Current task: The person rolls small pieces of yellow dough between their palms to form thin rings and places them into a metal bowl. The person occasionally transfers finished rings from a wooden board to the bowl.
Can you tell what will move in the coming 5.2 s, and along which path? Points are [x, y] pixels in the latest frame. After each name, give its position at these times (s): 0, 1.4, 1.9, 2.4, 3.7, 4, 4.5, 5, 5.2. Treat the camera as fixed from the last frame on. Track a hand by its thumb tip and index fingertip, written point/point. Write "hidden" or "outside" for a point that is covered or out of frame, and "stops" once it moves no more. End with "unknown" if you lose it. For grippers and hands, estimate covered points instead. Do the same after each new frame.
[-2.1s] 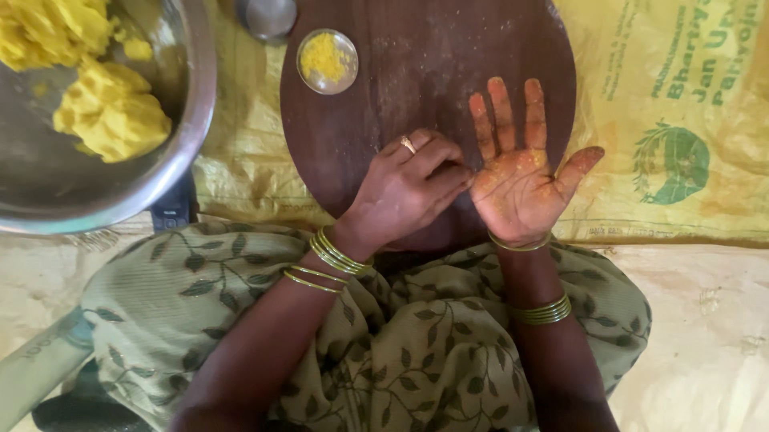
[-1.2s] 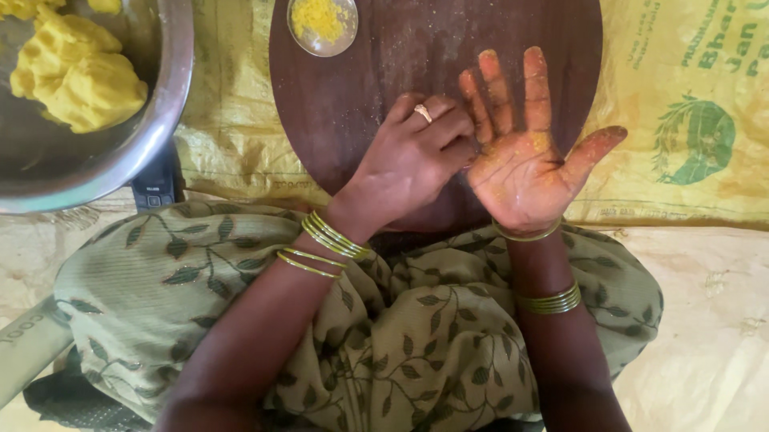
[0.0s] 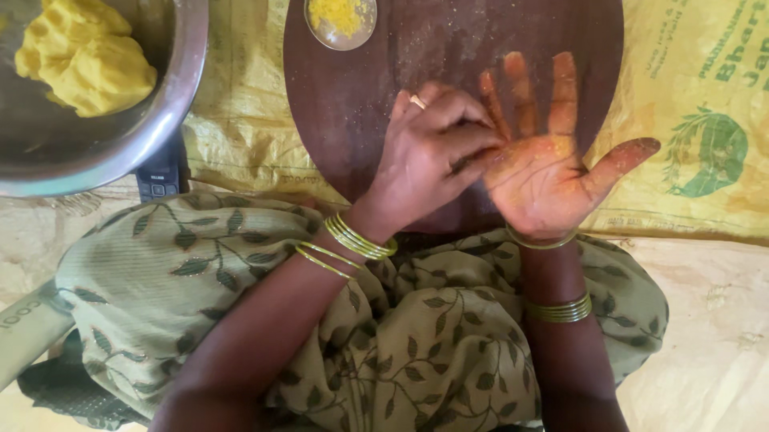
left hand: [496, 161]/[492, 147] [495, 169]/[493, 165] [496, 164]/[496, 162] [498, 178]/[495, 156] [495, 183]/[477, 162] [482, 169]/[475, 155] [509, 175]/[459, 198] [504, 177]/[498, 188] [486, 163]/[480, 163]
right hand: [663, 139]/[563, 55] [642, 148]/[540, 74] [652, 148]/[552, 72] [668, 185]/[597, 75] [625, 177]/[544, 87] [623, 162]/[542, 87] [646, 181]/[578, 73] [659, 149]/[579, 66] [658, 153]/[579, 67]

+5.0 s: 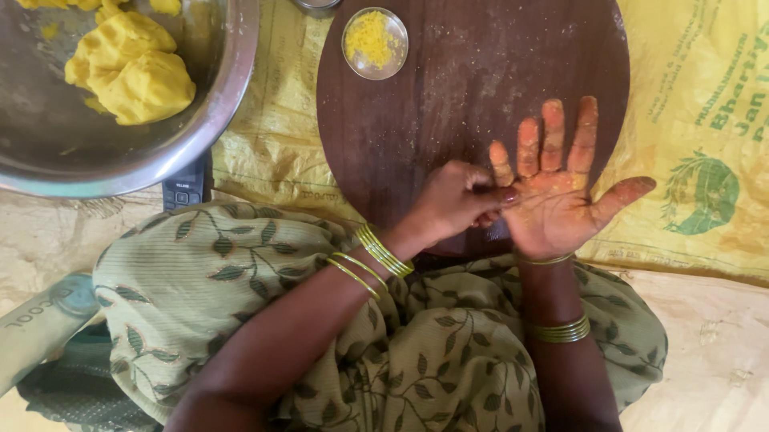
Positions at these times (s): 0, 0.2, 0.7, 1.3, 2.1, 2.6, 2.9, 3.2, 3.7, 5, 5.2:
left hand: [512, 195]/[505, 204] [498, 181]/[491, 180] [493, 193]/[498, 187] [497, 192]/[507, 184] [512, 190]/[524, 175] [507, 187]/[508, 175] [515, 196]/[518, 179] [510, 203]/[517, 190] [509, 187]/[521, 162] [522, 213]/[521, 187] [516, 234]/[534, 214]
right hand: [658, 179]/[590, 98] [656, 182]/[587, 98] [628, 175]/[507, 116] [625, 173]/[496, 123] [627, 172]/[514, 115] [611, 187]/[482, 139] [619, 184]/[495, 129] [603, 190]/[494, 130] [609, 188]/[492, 137] [657, 184]/[567, 104] [655, 182]/[565, 105]

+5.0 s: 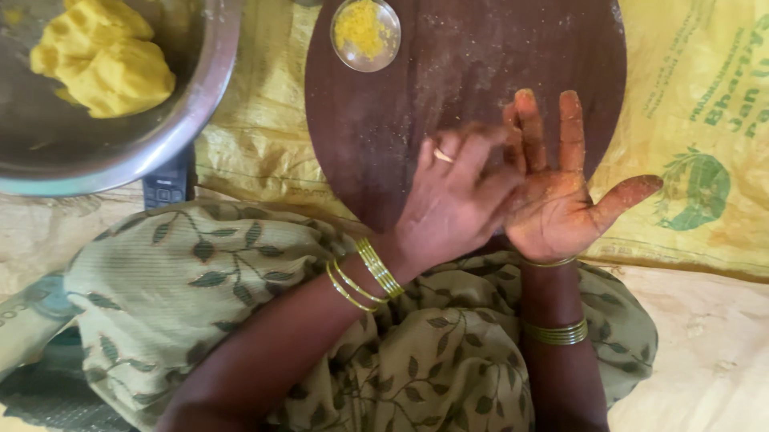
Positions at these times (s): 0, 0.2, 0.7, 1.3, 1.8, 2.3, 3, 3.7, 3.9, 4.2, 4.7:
left hand: [519, 209]/[518, 182] [512, 231]/[531, 210] [508, 220]/[531, 199] [508, 223]/[540, 206] [511, 214]/[532, 196] [506, 211]/[530, 195] [508, 219]/[522, 209] [514, 208]/[550, 188] [509, 207]/[549, 197] [514, 205]/[547, 195] [508, 227]/[524, 202]
right hand: [656, 179]/[566, 96] [654, 177]/[564, 98] [648, 174]/[550, 96] [658, 183]/[577, 96] [668, 183]/[599, 94] [660, 182]/[595, 96] [664, 181]/[595, 93] [647, 180]/[580, 93] [649, 181]/[583, 96] [647, 179]/[586, 93] [637, 176]/[573, 95]

